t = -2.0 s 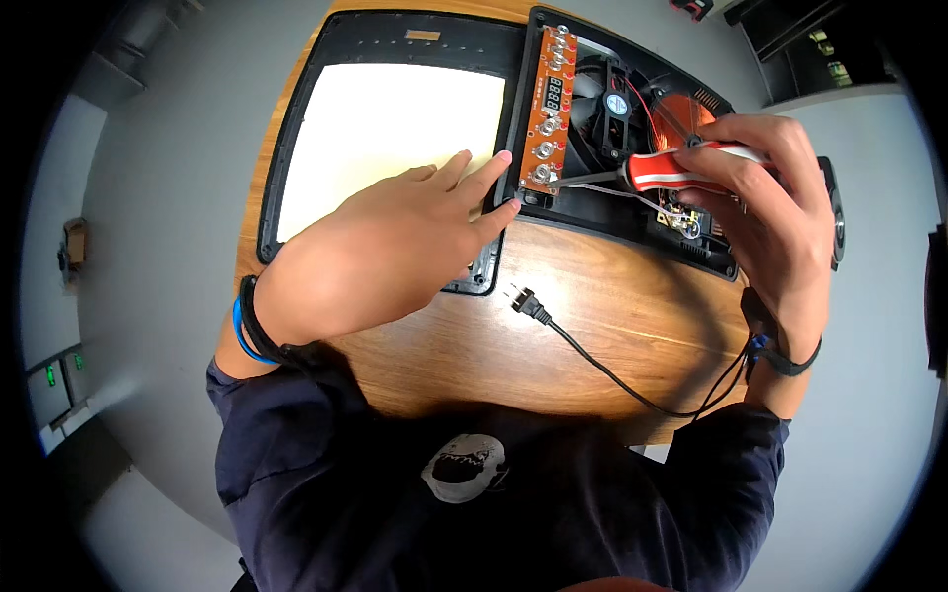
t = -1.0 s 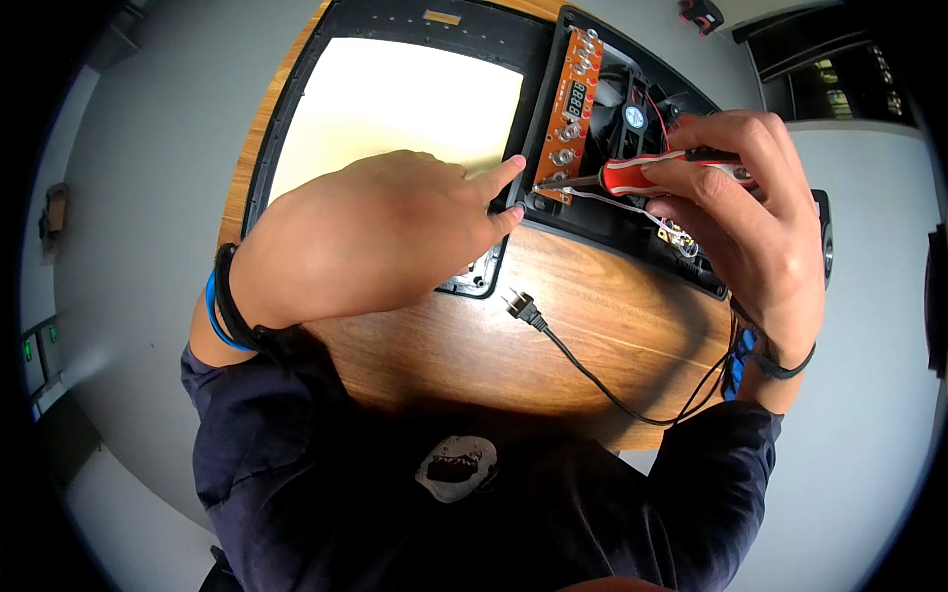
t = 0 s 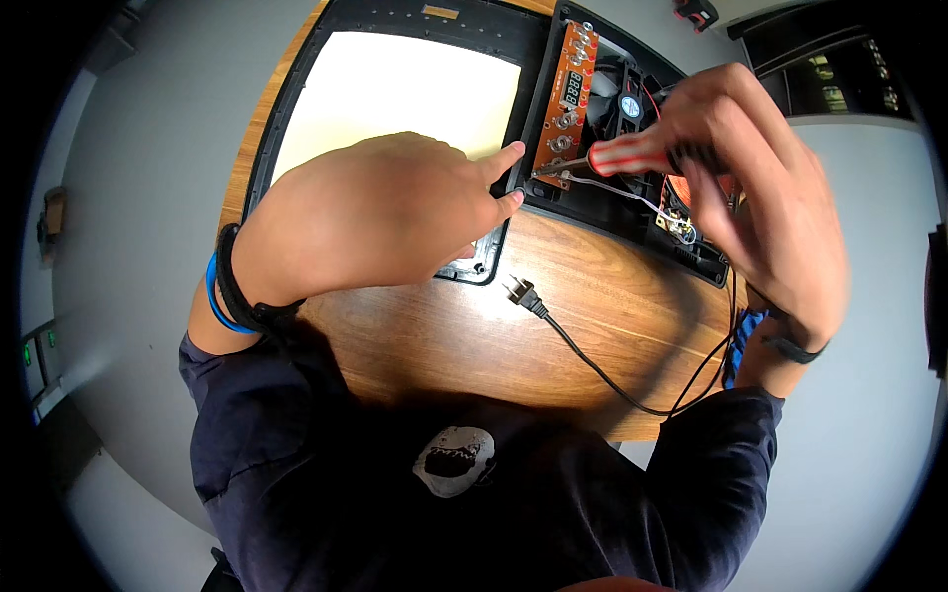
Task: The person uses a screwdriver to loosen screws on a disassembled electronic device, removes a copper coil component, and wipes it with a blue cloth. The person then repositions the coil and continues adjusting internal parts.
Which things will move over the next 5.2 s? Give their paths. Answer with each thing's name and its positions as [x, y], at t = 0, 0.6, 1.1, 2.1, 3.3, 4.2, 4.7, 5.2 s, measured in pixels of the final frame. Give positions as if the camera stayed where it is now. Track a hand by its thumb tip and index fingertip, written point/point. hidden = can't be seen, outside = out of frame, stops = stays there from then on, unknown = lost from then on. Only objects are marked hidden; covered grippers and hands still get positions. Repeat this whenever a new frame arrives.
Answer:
red and white flag-pattern screwdriver: [625, 154] [635, 158] [632, 166] [630, 163] [633, 187] [635, 192] [621, 201] [627, 210]
left hand: [442, 236]/[497, 192] [462, 236]/[496, 192] [463, 235]/[494, 194] [469, 215]/[518, 177] [483, 214]/[518, 180] [484, 218]/[521, 175] [484, 221]/[524, 176] [477, 217]/[515, 178]
right hand: [681, 165]/[678, 134] [660, 165]/[641, 110] [655, 194]/[667, 128] [654, 190]/[646, 121] [670, 222]/[666, 175] [655, 244]/[683, 165] [660, 277]/[649, 242] [665, 294]/[660, 266]

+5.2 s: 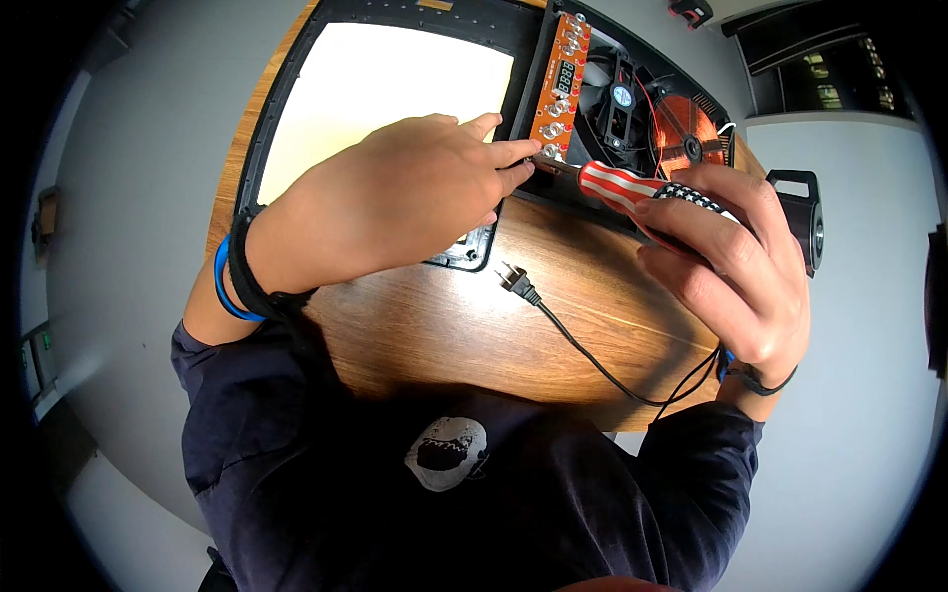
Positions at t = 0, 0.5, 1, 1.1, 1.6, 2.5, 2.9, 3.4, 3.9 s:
red and white flag-pattern screwdriver: [621, 188] [677, 218] [625, 279] [615, 279] [610, 288] [648, 264] stops
small metal screw: [530, 157] [533, 158] [523, 154] [527, 151] [513, 153] [584, 216] [630, 264] hidden hidden
left hand: [470, 205]/[507, 165] [478, 175]/[519, 157] [476, 155]/[513, 148] [487, 152]/[518, 148] [488, 148]/[507, 148] [570, 228]/[574, 210] [611, 266]/[611, 251] [569, 271]/[596, 238] [562, 279]/[573, 246]
right hand: [662, 273]/[657, 242] [690, 280]/[720, 264] [655, 315]/[669, 306] [648, 312]/[656, 303] [639, 302]/[634, 275] [649, 285]/[653, 255] [646, 301]/[651, 282] [763, 254]/[773, 253] [758, 279]/[758, 277]

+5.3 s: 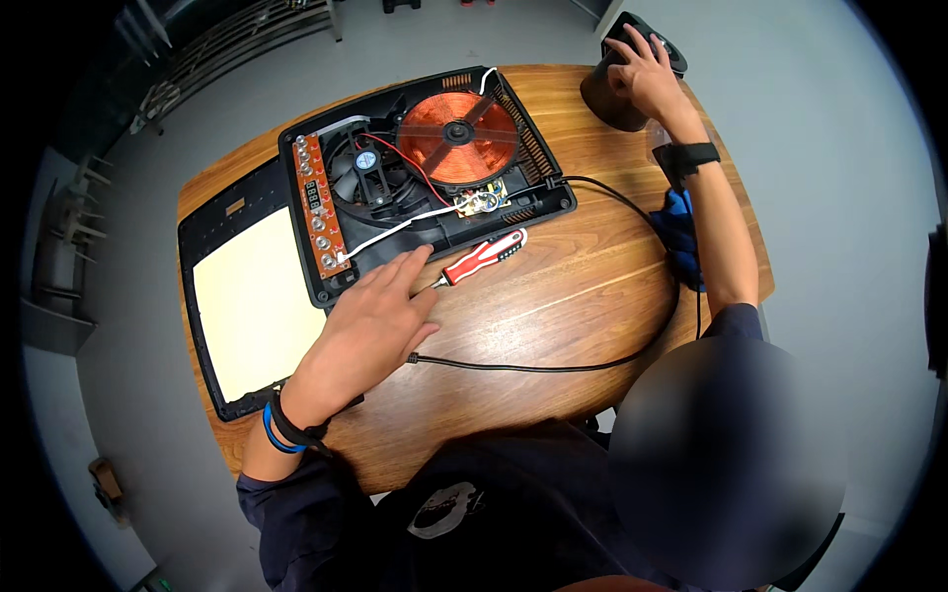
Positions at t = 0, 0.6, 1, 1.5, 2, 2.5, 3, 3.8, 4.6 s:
red and white flag-pattern screwdriver: [470, 265] [470, 265] [468, 262] [475, 259] [484, 264] [476, 280] [492, 292] [394, 110] [354, 104]
black electric kettle: [628, 78] [611, 56] stops
clear plastic container: [662, 141] [678, 158] [641, 167] [605, 150] [608, 155] [593, 150] [593, 150] hidden hidden
left hand: [434, 329]/[426, 299] [426, 332]/[423, 298] [426, 330]/[422, 300] [425, 335]/[418, 307] [424, 340]/[413, 312] [387, 328]/[383, 305] [318, 288]/[332, 227] [369, 306]/[345, 263] [358, 311]/[343, 268]
right hand: [622, 85]/[621, 82] [670, 206]/[669, 201] [646, 227]/[647, 222] [617, 157]/[618, 151] [627, 151]/[625, 143] [532, 301]/[509, 270] [520, 295]/[504, 279] [412, 110]/[393, 90] [366, 94]/[337, 88]

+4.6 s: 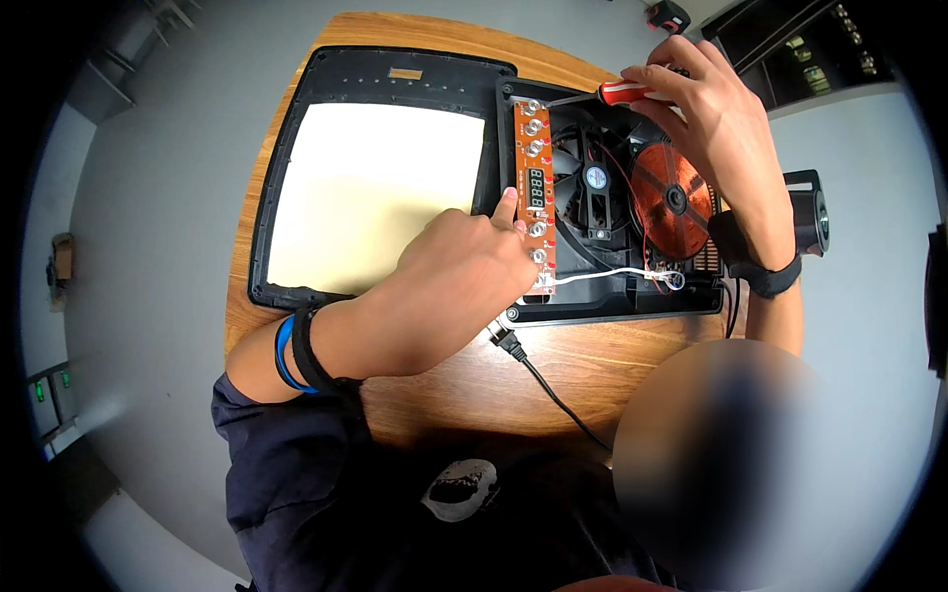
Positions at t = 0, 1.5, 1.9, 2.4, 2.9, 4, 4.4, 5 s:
red and white flag-pattern screwdriver: [622, 93] [608, 70] [607, 71] [607, 74] [615, 75] [610, 103] [678, 201] [640, 269]
left hand: [494, 281]/[501, 228] [490, 277]/[498, 242] [495, 279]/[496, 241] [503, 281]/[502, 237] [500, 278]/[498, 240] [505, 283]/[495, 257] [492, 284]/[499, 230] [510, 175]/[514, 149]
right hand: [646, 100]/[629, 70] [636, 75]/[625, 43] [640, 69]/[616, 44] [625, 72]/[606, 36] [632, 56]/[631, 39] [660, 122]/[618, 81] [704, 239]/[707, 197] [663, 313]/[674, 276]

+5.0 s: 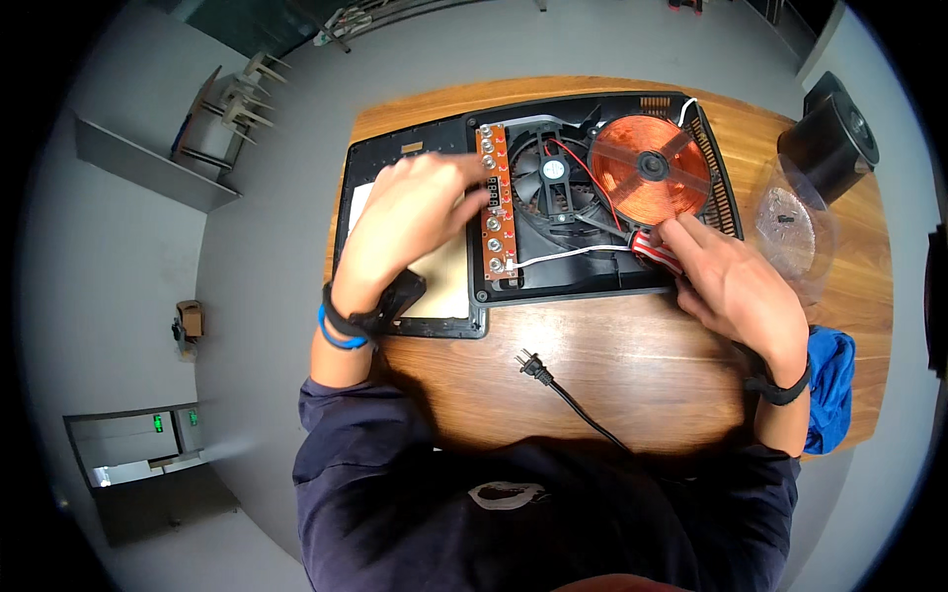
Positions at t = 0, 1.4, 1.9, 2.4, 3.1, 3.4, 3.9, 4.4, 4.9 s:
red and white flag-pattern screwdriver: [653, 249] [649, 248] [629, 265] [626, 264] [618, 267] stops
small metal screw: [501, 130] [516, 117] [498, 110] [501, 97] [585, 285] [591, 283] hidden hidden hidden
left hand: [481, 197]/[484, 176] [486, 130]/[488, 123] [485, 123]/[480, 121] [492, 117]/[486, 106] [577, 297]/[543, 294] [576, 303]/[552, 300] [553, 306]/[540, 294] [520, 306]/[552, 289] [511, 312]/[544, 292]
right hand: [685, 289]/[673, 241] [692, 282]/[667, 241] [671, 287]/[651, 254] [668, 284]/[648, 251] [597, 301]/[599, 282] [596, 311]/[613, 295] [740, 190]/[745, 185] [805, 207]/[805, 193] [651, 339]/[639, 305]

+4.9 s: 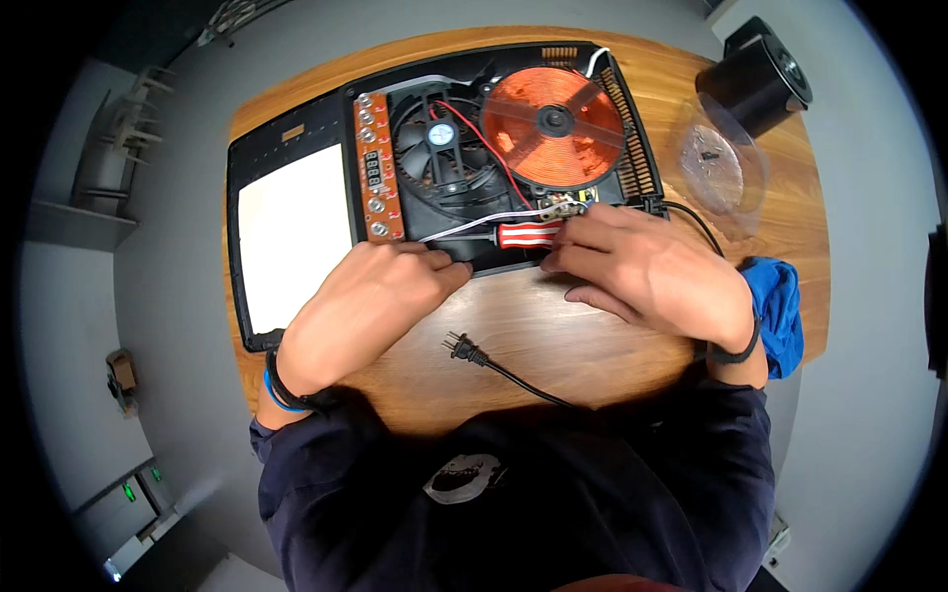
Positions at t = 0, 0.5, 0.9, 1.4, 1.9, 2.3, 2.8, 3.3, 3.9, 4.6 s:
red and white flag-pattern screwdriver: [523, 235] [552, 231] [653, 115] [562, 37] [539, 32] [546, 25] [554, 20] [535, 21] [565, 40] [634, 170]
left hand: [423, 296]/[454, 268] [405, 283]/[452, 250] [411, 279]/[471, 246] [417, 291]/[474, 249] [425, 289]/[474, 248] [422, 287]/[471, 248] [424, 288]/[473, 249] [426, 283]/[473, 248] [426, 282]/[473, 247] [417, 278]/[460, 253]
right hand: [580, 300]/[562, 267] [591, 259]/[571, 214] [675, 132]/[674, 95] [569, 37]/[562, 10] outside [536, 4]/outside outside [542, 8]/outside [582, 35]/[564, 10] [628, 184]/[644, 165]

